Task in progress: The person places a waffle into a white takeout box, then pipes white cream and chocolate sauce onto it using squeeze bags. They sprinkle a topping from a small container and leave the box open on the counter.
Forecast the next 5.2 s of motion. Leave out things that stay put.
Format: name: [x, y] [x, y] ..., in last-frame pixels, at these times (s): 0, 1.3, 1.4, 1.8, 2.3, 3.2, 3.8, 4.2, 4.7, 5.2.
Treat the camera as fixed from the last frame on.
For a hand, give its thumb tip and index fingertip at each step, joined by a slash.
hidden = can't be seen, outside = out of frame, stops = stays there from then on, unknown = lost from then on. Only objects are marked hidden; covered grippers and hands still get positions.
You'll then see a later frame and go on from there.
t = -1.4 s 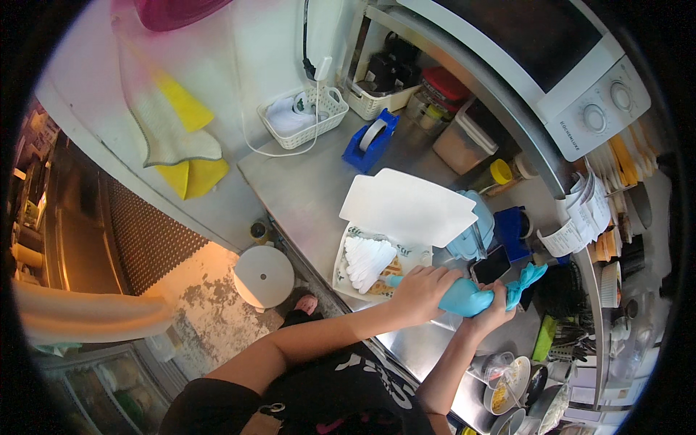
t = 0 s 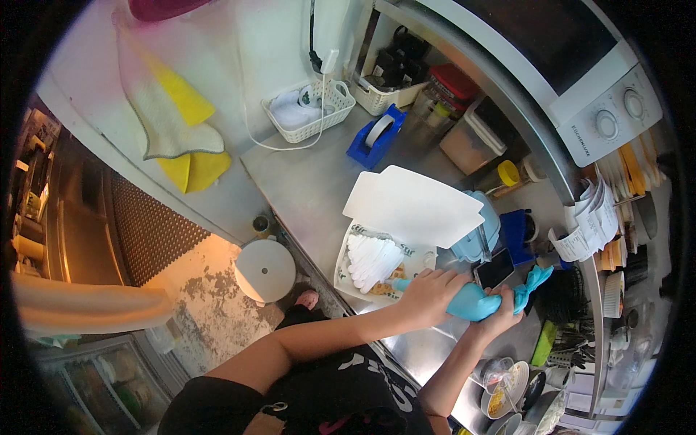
left hand: [451, 308]/[465, 279] [463, 299]/[476, 275] [463, 300]/[476, 275] [457, 307]/[472, 279] [449, 314]/[463, 283] [462, 302]/[477, 276] [456, 314]/[472, 283] [461, 311]/[476, 281] [460, 315]/[472, 286] [463, 312]/[479, 283]

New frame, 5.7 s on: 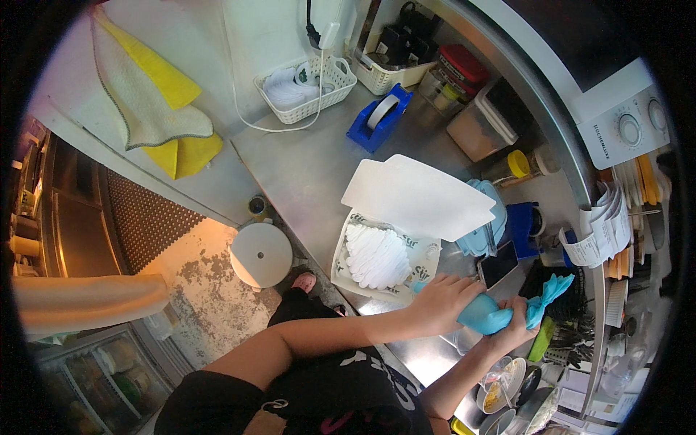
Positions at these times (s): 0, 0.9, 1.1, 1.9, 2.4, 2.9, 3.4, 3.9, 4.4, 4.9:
blue piping bag: [481, 312] [481, 313] [480, 313] [504, 366] [475, 310] [486, 342] [280, 170] [251, 168] [149, 373] outside
clear plastic cup: hidden hidden hidden [465, 329] [455, 327] [452, 354] [277, 207] [264, 202] [176, 378] outside
left hand: [462, 318]/[481, 286] [462, 321]/[482, 288] [466, 319]/[482, 288] [453, 349]/[471, 303] [450, 342]/[464, 297] [441, 366]/[464, 316] [303, 221]/[247, 167] [284, 203]/[227, 177] [191, 372]/[150, 391] outside
right hand: [516, 296]/[520, 302] [517, 299]/[517, 306] [517, 299]/[518, 303] [539, 380]/[537, 380] [478, 303]/[491, 310] [493, 385]/[527, 340] [452, 375]/[462, 352] [392, 354]/[394, 352] [308, 290]/[310, 281] [120, 422]/[108, 421]

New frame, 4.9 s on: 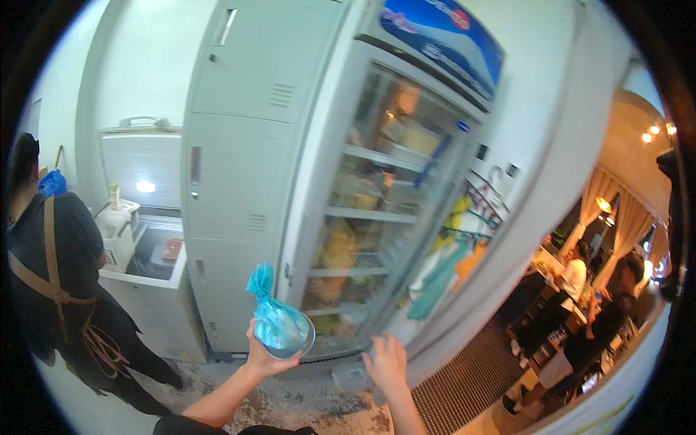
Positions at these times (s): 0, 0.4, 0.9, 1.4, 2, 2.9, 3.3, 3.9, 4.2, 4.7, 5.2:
blue piping bag: [277, 322] [188, 337] [197, 348] [339, 280] [373, 247] hidden hidden hidden hidden hidden hidden
clear plastic cup: [289, 343] [202, 356] [211, 366] [342, 298] [371, 254] hidden hidden hidden hidden hidden hidden
glass fridge door: [370, 217] [376, 208] [377, 219] [473, 247] [510, 263] [419, 264] [404, 305] hidden hidden hidden hidden
left hand: [298, 358]/[259, 321] [220, 366]/[174, 339] [231, 371]/[184, 353] [354, 305]/[327, 285] [380, 259]/[363, 245] [348, 318]/[339, 296] [328, 326]/[329, 311] outside outside outside outside
right hand: [364, 357]/[373, 339] [295, 252]/[297, 246] [296, 277]/[296, 270] [391, 359]/[399, 358] [444, 376]/[472, 395] [351, 357]/[386, 344] outside outside outside unknown

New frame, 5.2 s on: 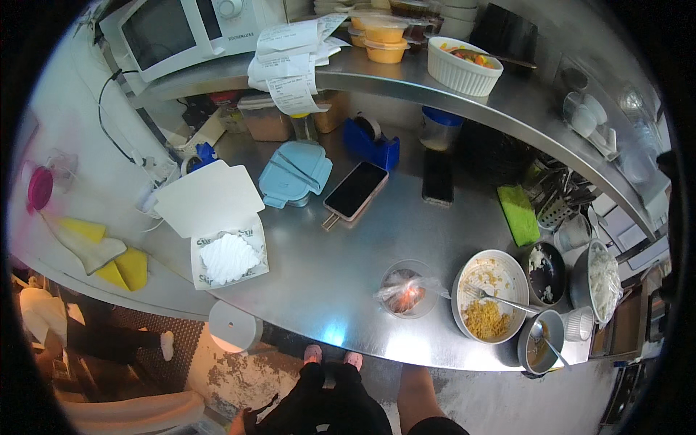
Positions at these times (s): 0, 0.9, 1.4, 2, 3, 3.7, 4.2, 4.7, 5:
chocolate sauce piping bag: [408, 291] [408, 291] [410, 289] [436, 274] [232, 224] [211, 232] [199, 235] [190, 230] [185, 234]
white takeout box: [220, 226] [220, 226] [220, 226] [220, 226] [243, 226] [248, 231] stops
left hand: [243, 409]/[248, 408] [360, 323]/[349, 287] [416, 313]/[392, 259] [391, 312]/[349, 259] [202, 234]/[192, 226] [206, 244]/[211, 245] [207, 247]/[213, 247] stops
right hand: [406, 343]/[413, 337] [420, 294]/[439, 282] [411, 286]/[421, 272] [532, 258]/[509, 232] [275, 195]/[288, 177] [244, 207]/[249, 198] [229, 216]/[233, 208] [222, 213]/[227, 205] [219, 219]/[226, 210]

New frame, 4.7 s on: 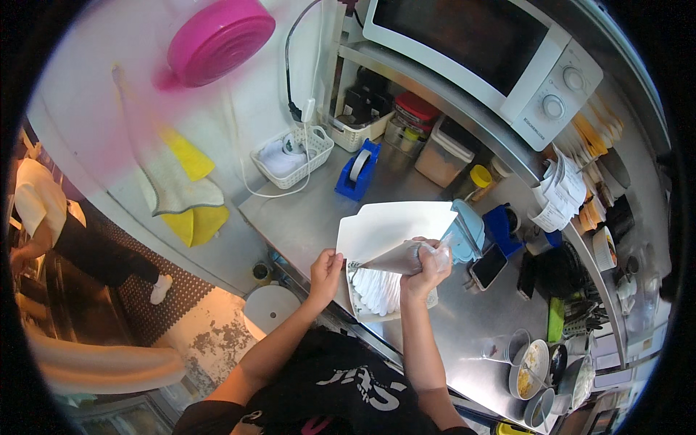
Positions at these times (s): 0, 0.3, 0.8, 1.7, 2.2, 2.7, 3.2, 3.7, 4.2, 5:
chocolate sauce piping bag: [402, 259] [402, 263] [404, 272] [405, 283] [419, 265] [417, 287] [425, 272] [422, 292] [430, 276] [444, 261]
right hand: [424, 250]/[429, 244] [424, 256]/[430, 250] [425, 266]/[430, 258] [428, 278]/[433, 272] [443, 261]/[444, 257] [440, 283]/[446, 277] [451, 268]/[453, 261] [449, 288]/[451, 282] [454, 271]/[455, 269] [468, 257]/[468, 253]

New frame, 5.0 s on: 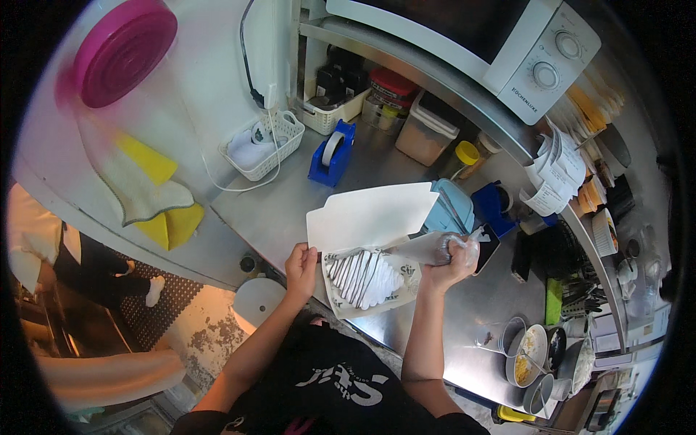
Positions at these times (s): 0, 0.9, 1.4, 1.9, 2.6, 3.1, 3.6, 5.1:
chocolate sauce piping bag: [428, 249] [434, 254] [423, 307] [444, 266] [446, 269] [446, 274] [441, 292] [503, 344]
left hand: [313, 248]/[314, 248] [311, 248]/[312, 249] [311, 249]/[311, 251] [310, 249]/[311, 250] [309, 248]/[310, 250] [309, 247]/[311, 249] [308, 247]/[309, 247] [321, 236]/[324, 225]
right hand: [455, 244]/[455, 239] [461, 250]/[459, 250] [454, 305]/[457, 294] [467, 262]/[465, 256] [470, 267]/[472, 258] [468, 271]/[474, 261] [459, 292]/[464, 280] [514, 334]/[534, 339]

